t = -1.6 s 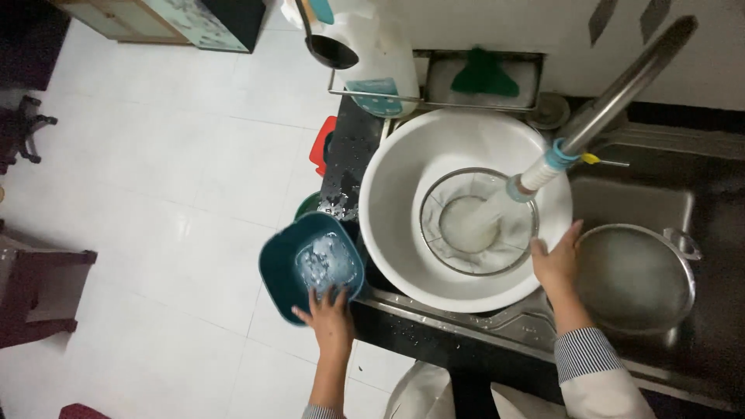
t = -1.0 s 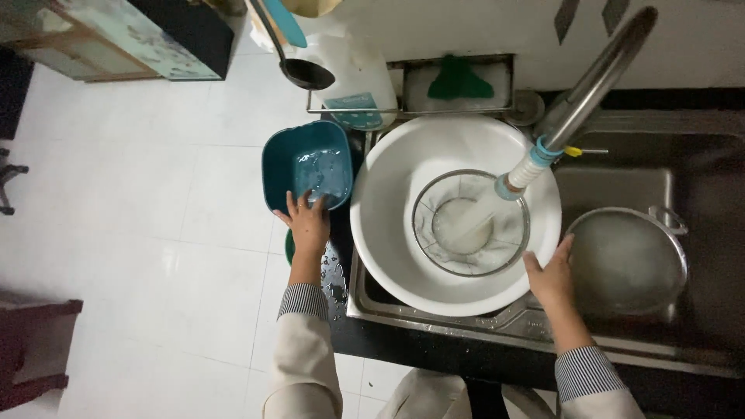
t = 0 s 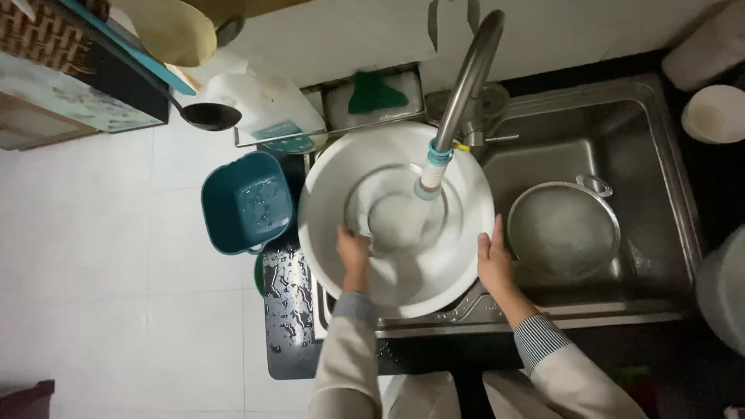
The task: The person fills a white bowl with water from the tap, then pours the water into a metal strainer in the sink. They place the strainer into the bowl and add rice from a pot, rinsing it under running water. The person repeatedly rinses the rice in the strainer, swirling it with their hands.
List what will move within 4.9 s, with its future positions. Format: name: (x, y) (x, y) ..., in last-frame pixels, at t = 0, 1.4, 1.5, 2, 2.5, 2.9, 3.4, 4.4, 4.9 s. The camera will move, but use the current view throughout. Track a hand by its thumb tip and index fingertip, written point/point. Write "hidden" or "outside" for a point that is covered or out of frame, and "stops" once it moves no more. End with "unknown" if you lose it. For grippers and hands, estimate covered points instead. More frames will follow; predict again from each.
round metal mesh colander: (398, 212) (408, 220) (409, 220) (412, 216) (413, 223) (404, 208) (405, 207) (411, 211) (412, 211)
steel gooseneck faucet with blue-white nozzle: (464, 86) (448, 88) (449, 86) (449, 79) (452, 80) stops
left hand: (360, 236)/(351, 226) (360, 228)/(356, 217) (361, 229)/(353, 218) (359, 219)/(355, 208) (366, 219)/(362, 203) (359, 206)/(356, 195) (356, 210)/(355, 198) (362, 219)/(356, 204) (362, 217)/(359, 203)
right hand: (482, 235)/(499, 216) (421, 184)/(433, 164) (421, 182)/(433, 163) (421, 180)/(433, 164) (425, 181)/(435, 164) (429, 180)/(442, 162) (426, 183)/(441, 164) stops

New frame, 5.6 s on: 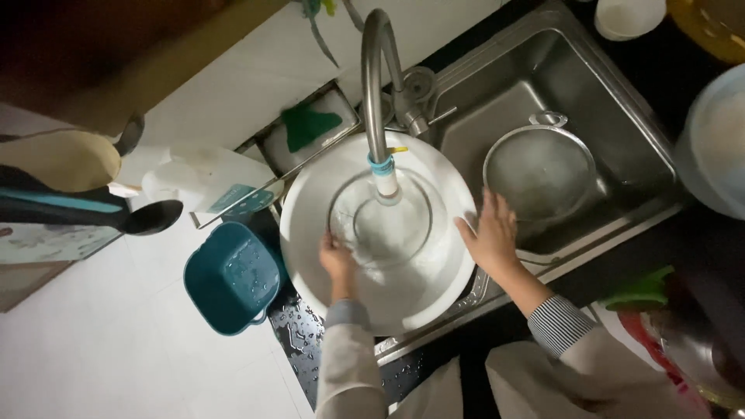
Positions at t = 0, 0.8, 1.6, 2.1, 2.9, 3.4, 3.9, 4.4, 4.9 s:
round metal mesh colander: (380, 219) (399, 229) (391, 234) (383, 228) (403, 229) (404, 234) (402, 243) (399, 246) (398, 239)
left hand: (323, 236)/(325, 231) (349, 241)/(343, 230) (344, 241)/(340, 228) (340, 241)/(340, 232) (348, 242)/(342, 224) (347, 235)/(345, 222) (348, 232)/(347, 222) (348, 234)/(346, 225) (346, 232)/(343, 220)
right hand: (455, 218)/(485, 189) (464, 224)/(478, 202) stops

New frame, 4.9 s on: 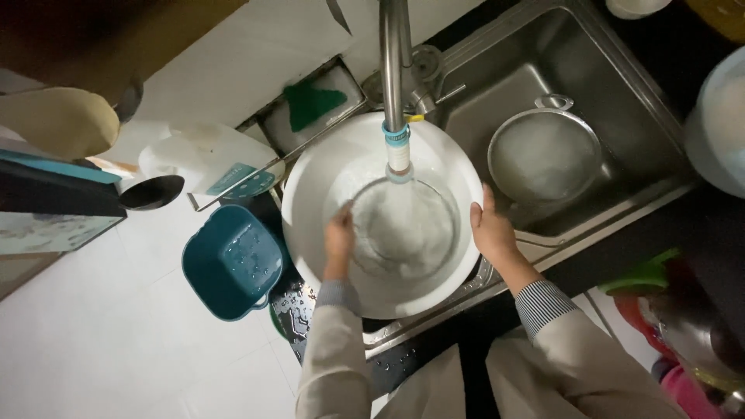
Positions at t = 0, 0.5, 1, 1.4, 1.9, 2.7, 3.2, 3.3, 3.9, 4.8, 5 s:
round metal mesh colander: (403, 226) (394, 231) (390, 227) (402, 219) (402, 228) (395, 232) (393, 232) (385, 219) (394, 235) (386, 210) (388, 225)
left hand: (350, 219)/(347, 206) (345, 217)/(345, 208) (340, 215)/(341, 208) (347, 221)/(341, 213) (346, 221)/(342, 208) (344, 215)/(343, 205) (342, 219)/(344, 213) (327, 215)/(330, 212) (340, 220)/(342, 213) stops

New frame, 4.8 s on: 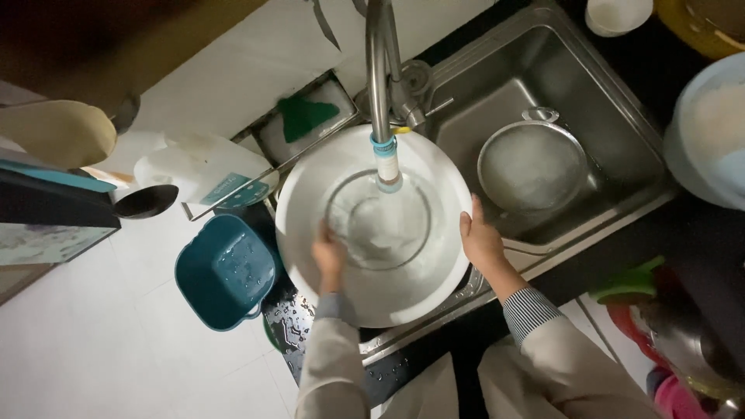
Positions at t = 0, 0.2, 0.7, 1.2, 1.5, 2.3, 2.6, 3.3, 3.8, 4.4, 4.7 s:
round metal mesh colander: (378, 220) (381, 235) (390, 250) (378, 240) (378, 228) (391, 225) (397, 243) (383, 224) (380, 223) (399, 241) (391, 248)
left hand: (333, 230)/(329, 221) (333, 231)/(331, 224) (340, 240)/(338, 230) (332, 237)/(331, 230) (332, 241)/(328, 228) (336, 239)/(333, 229) (340, 238)/(334, 226) (335, 238)/(332, 226) (332, 234)/(330, 227) (344, 241)/(341, 227) (339, 235)/(339, 223)
right hand: (463, 213)/(474, 197) (463, 211)/(472, 198) (526, 229)/(531, 211) (521, 222)/(528, 212) (478, 212)/(505, 205) (458, 225)/(476, 204) stops

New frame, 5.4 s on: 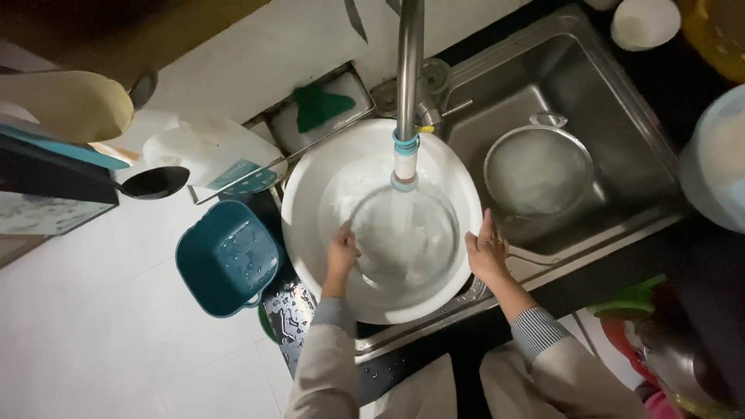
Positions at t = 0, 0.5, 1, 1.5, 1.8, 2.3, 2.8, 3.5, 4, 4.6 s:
round metal mesh colander: (403, 236) (401, 229) (398, 226) (399, 227) (395, 237) (370, 209) (374, 218) (401, 236) (392, 243) (383, 246)
left hand: (347, 235)/(343, 223) (344, 233)/(342, 218) (342, 235)/(340, 224) (342, 234)/(339, 224) (337, 231)/(336, 221) (326, 228)/(321, 219) (323, 231)/(321, 224) (340, 232)/(339, 218) (328, 234)/(327, 220) (386, 209)/(376, 208)
right hand: (469, 232)/(489, 209) (474, 207)/(487, 196) (467, 119)/(472, 126) (459, 148)/(464, 138) (458, 133)/(448, 131) (427, 186)/(429, 151) (482, 117)/(489, 124) (459, 90)/(455, 99) (432, 215)/(430, 215) (416, 232)/(412, 225)

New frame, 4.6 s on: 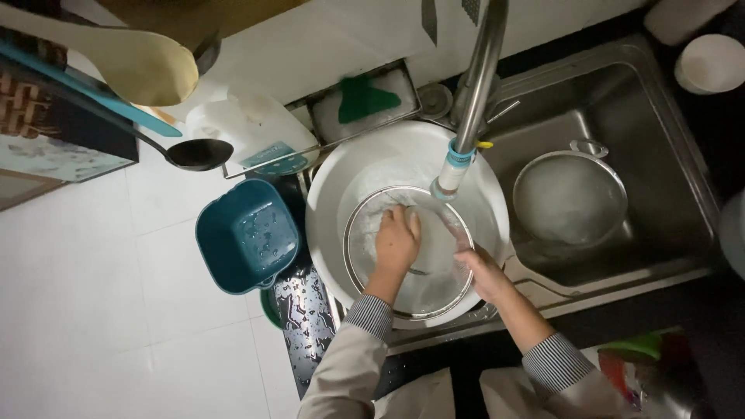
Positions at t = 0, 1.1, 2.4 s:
round metal mesh colander: (409, 253) (408, 241) (419, 234)
left hand: (414, 214)/(402, 211) (449, 231)/(439, 229) (461, 230)/(445, 226)
right hand: (446, 245)/(442, 236) (450, 252)/(448, 225) (455, 262)/(463, 241)

